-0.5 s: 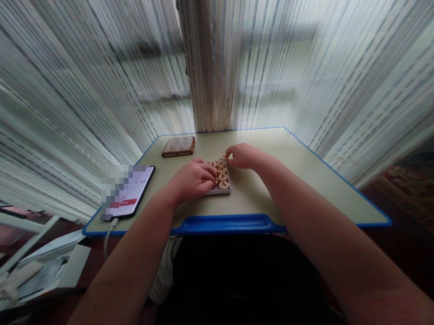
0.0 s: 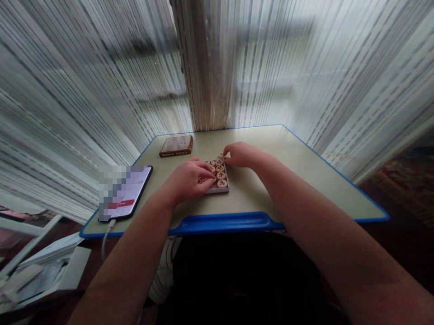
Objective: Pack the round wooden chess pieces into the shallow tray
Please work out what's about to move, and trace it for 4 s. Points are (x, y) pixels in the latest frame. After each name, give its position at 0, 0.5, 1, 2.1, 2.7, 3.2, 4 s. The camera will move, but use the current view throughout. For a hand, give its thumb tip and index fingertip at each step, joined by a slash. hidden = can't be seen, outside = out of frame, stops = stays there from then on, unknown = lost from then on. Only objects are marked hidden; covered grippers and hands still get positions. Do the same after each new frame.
round wooden chess piece: (225, 155) (226, 156) (226, 157) (227, 156) (211, 155) (214, 157) (205, 156)
left hand: (213, 180)/(217, 182) (211, 179)/(217, 182) (208, 178)/(216, 182) (201, 166)/(208, 168) (211, 162)/(209, 154) (212, 164)/(211, 158) (207, 157)/(205, 152)
right hand: (226, 161)/(223, 155) (226, 161)/(226, 158) (225, 161)/(225, 158) (228, 162)/(229, 161) (211, 155)/(216, 157) (215, 157)/(216, 160) (207, 159)/(205, 155)

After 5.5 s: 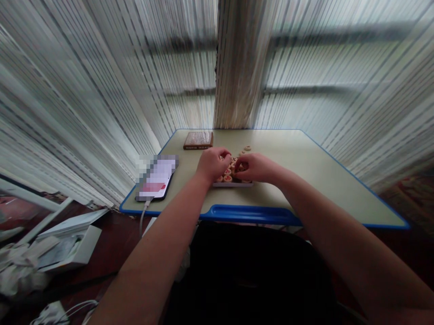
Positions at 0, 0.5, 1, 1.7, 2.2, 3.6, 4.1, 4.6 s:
round wooden chess piece: (247, 148) (247, 148) (246, 148) (252, 164) (251, 169) (239, 181) stops
left hand: (228, 155)/(230, 157) (228, 156)/(230, 158) (224, 154)/(228, 152) (216, 151)/(223, 155) (221, 152)/(224, 156) (223, 155)/(223, 157) stops
right hand: (238, 175)/(237, 172) (240, 165)/(239, 165) (247, 155)/(241, 149) (251, 163)/(252, 161) (249, 172)/(250, 166) (238, 185)/(235, 180) stops

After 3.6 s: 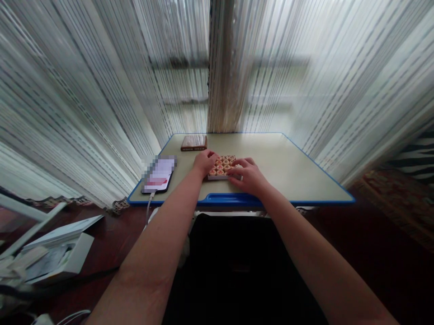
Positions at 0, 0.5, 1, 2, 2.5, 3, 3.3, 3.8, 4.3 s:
right hand: (229, 177)/(226, 174) (231, 178)/(226, 176) (229, 175)/(226, 174) (229, 165)/(227, 167) (228, 179)/(225, 177) (240, 162)/(237, 166) (249, 164)/(245, 162) (231, 174)/(230, 171) (227, 176)/(228, 175)

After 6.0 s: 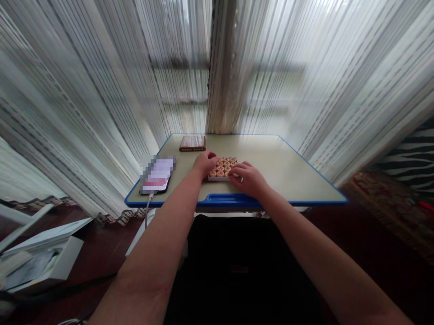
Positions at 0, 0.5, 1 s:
right hand: (231, 176)/(228, 177) (232, 175)/(229, 175) (229, 179)/(230, 164)

